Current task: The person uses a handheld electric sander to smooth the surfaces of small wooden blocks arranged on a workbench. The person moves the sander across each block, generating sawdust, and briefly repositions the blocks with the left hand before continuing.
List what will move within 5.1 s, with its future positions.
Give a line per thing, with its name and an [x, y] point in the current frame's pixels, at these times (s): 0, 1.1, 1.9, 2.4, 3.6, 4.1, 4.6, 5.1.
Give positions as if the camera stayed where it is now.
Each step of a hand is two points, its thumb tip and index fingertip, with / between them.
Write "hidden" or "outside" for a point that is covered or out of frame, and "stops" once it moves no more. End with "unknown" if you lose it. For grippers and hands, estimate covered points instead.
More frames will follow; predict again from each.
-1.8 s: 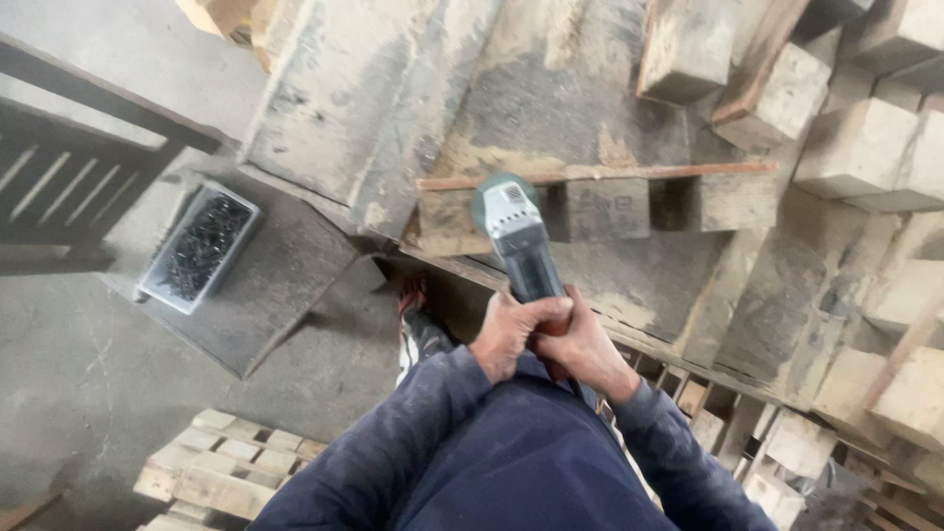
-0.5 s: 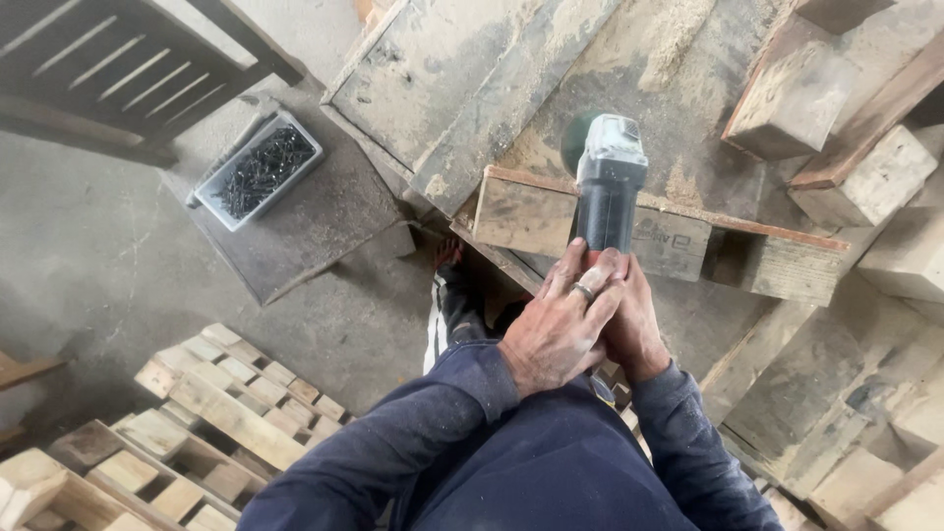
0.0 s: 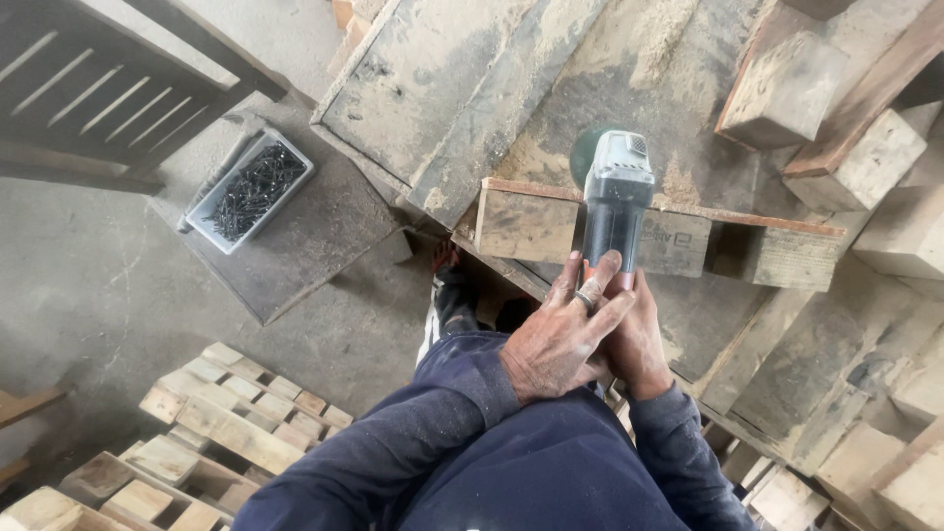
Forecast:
angle grinder sander with green disc: [615, 218] [560, 247] [594, 262] [562, 253] [546, 257] [546, 279] [529, 265] [538, 288]
left hand: [611, 372]/[633, 292] [569, 284]/[525, 261] [632, 281]/[625, 277] [597, 261]/[590, 262] [586, 274]/[578, 273] [586, 274]/[571, 264] [575, 284]/[565, 282] [580, 294]/[572, 289]
right hand: [584, 290]/[595, 267] [557, 332]/[570, 285] [592, 346]/[604, 305] [568, 334]/[580, 284] [575, 351]/[580, 287] [572, 354]/[572, 289] [570, 357]/[564, 299] [579, 369]/[568, 306]

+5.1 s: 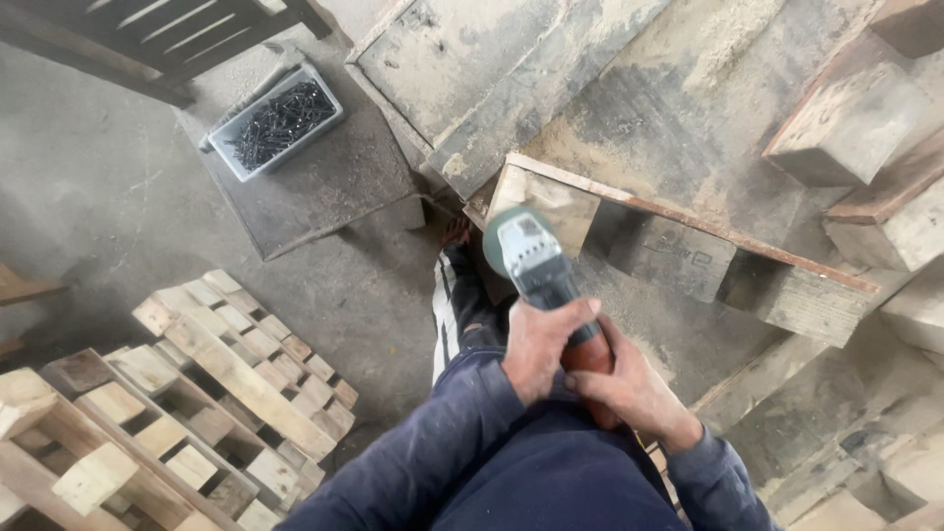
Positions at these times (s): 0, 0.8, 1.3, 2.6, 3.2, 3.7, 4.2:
angle grinder sander with green disc: [547, 289] [532, 324] [563, 321] [602, 329] [561, 315] [564, 278] [617, 293]
left hand: [588, 303]/[583, 297] [566, 349]/[562, 340] [586, 358]/[581, 343] [635, 358]/[629, 347] [598, 335]/[589, 321] [598, 315]/[592, 315] [647, 326]/[636, 323]
right hand: [571, 382]/[577, 316] [516, 412]/[555, 353] [526, 403]/[561, 370] [571, 404]/[610, 368] [536, 395]/[574, 345] [543, 376]/[574, 327] [586, 375]/[613, 337]

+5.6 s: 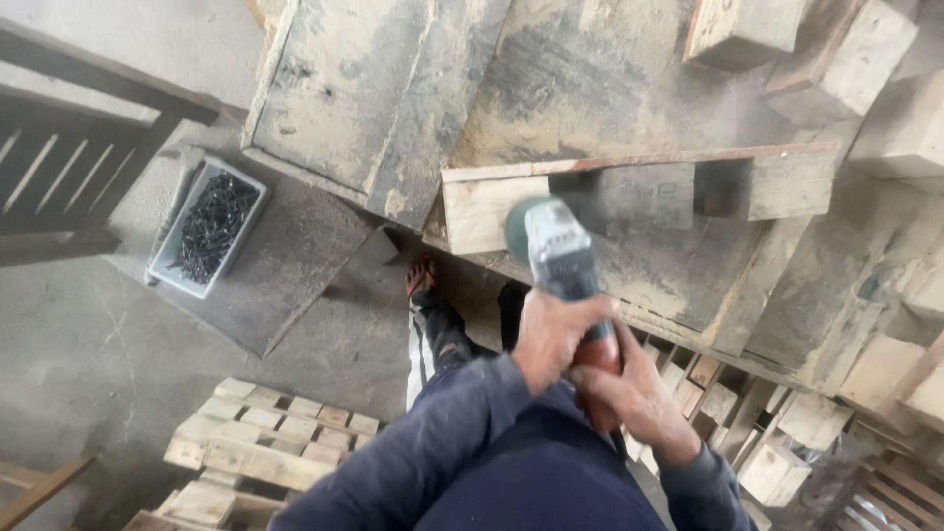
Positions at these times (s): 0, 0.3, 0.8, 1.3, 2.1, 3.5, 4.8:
angle grinder sander with green disc: [568, 280] [551, 267] [508, 293] [575, 252] [626, 236] [561, 318] [520, 315]
left hand: [611, 305]/[603, 299] [591, 295]/[583, 296] [549, 297]/[544, 291] [614, 268]/[606, 265] [665, 248]/[652, 246] [598, 339]/[589, 325] [561, 340]/[552, 326]
right hand: [573, 374]/[591, 314] [561, 367]/[570, 314] [531, 380]/[542, 309] [579, 338]/[594, 281] [624, 317]/[639, 273] [553, 404]/[581, 344] [531, 408]/[556, 338]

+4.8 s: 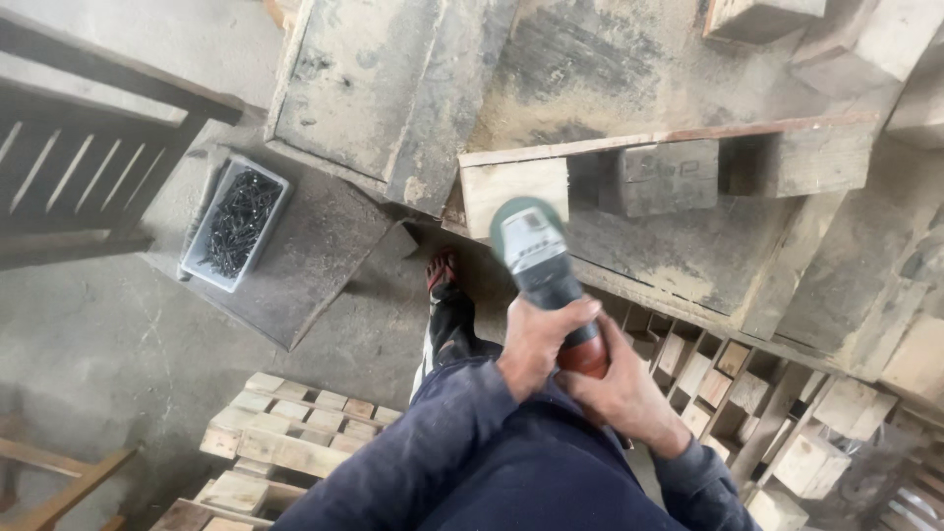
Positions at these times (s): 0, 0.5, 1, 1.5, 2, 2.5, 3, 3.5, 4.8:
angle grinder sander with green disc: [549, 285] [596, 303] [686, 273] [686, 204] [762, 197] [854, 168] [889, 169] [879, 167] [687, 229]
left hand: [594, 305]/[583, 294] [641, 330]/[625, 313] [741, 290]/[724, 284] [739, 216]/[723, 218] [817, 217]/[791, 215] [915, 183]/[887, 184] [942, 185]/[912, 187] [938, 178]/[912, 182] [744, 229]/[729, 230]
right hand: [563, 377]/[585, 310] [598, 389]/[616, 327] [701, 364]/[707, 301] [706, 291]/[705, 241] [768, 281]/[767, 238] [862, 248]/[855, 218] [899, 242]/[890, 216] [900, 238]/[885, 204] [730, 311]/[708, 261]

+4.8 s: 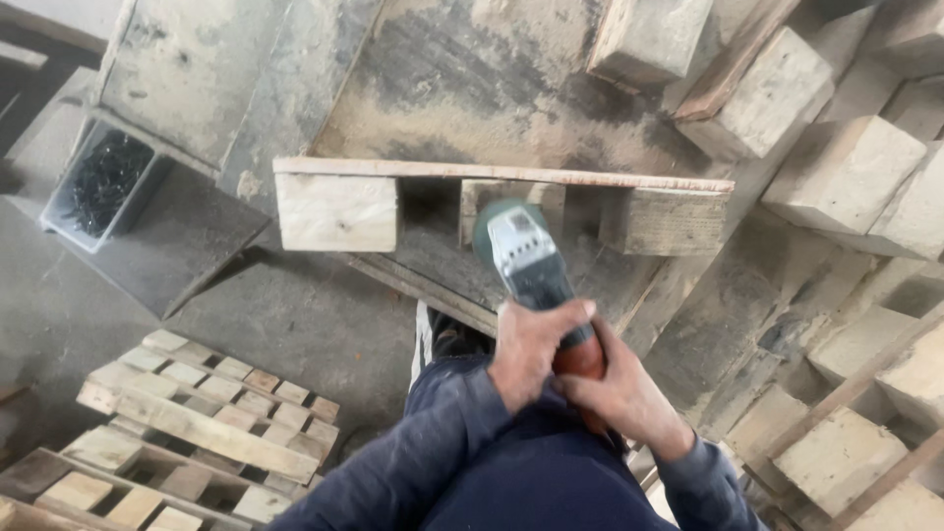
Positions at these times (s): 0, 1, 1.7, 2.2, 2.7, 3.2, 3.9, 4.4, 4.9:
angle grinder sander with green disc: [540, 288] [537, 280] [550, 282] [558, 296] [573, 269] [570, 301] [524, 311] [538, 339] [603, 334]
left hand: [580, 305]/[573, 301] [576, 303]/[570, 294] [589, 313]/[586, 315] [601, 315]/[594, 311] [606, 318]/[597, 314] [613, 333]/[603, 328] [566, 338]/[562, 331] [585, 362]/[578, 352] [646, 370]/[635, 361]
right hand: [561, 386]/[572, 320] [557, 378]/[565, 318] [561, 380]/[570, 328] [564, 391]/[584, 324] [570, 380]/[586, 326] [559, 397]/[586, 346] [540, 412]/[555, 340] [565, 433]/[577, 354] [606, 430]/[624, 374]

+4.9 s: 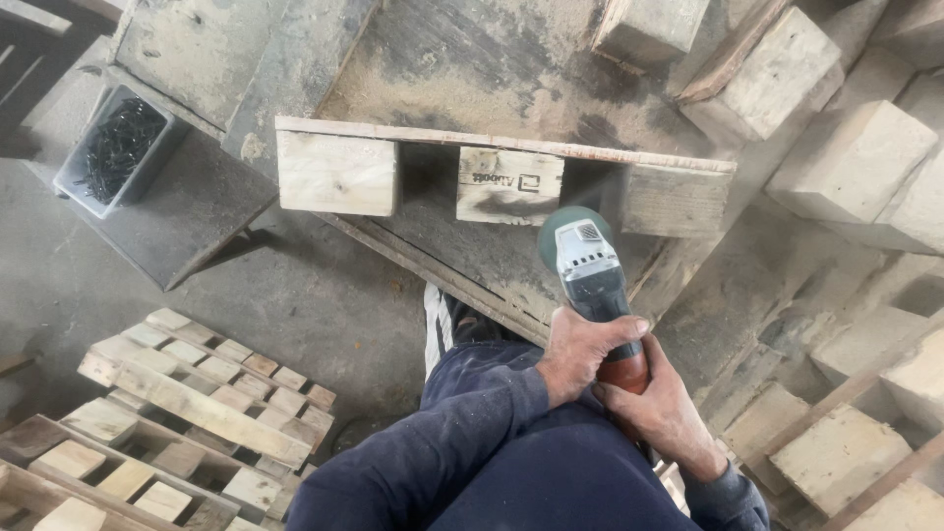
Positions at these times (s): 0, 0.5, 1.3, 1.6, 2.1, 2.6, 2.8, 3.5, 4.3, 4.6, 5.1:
angle grinder sander with green disc: [597, 295] [527, 270] [538, 266] [502, 215] [510, 230] [526, 257] [519, 238] [509, 251] [521, 230] [535, 222] [539, 243]
left hand: [638, 325]/[628, 320] [567, 287]/[561, 279] [576, 295]/[571, 287] [535, 240]/[534, 238] [549, 248]/[547, 249] [564, 259]/[560, 255] [557, 258]/[555, 260] [543, 260]/[537, 261] [550, 273]/[542, 279] [560, 270]/[552, 280] [570, 279]/[561, 290]
right hand: [598, 388]/[619, 339] [550, 365]/[562, 296] [547, 365]/[569, 308] [515, 319]/[535, 264] [522, 328]/[542, 270] [539, 348]/[553, 291] [536, 339]/[552, 284] [510, 344]/[534, 283] [511, 343]/[541, 302] [518, 341]/[546, 300] [521, 347]/[550, 305]

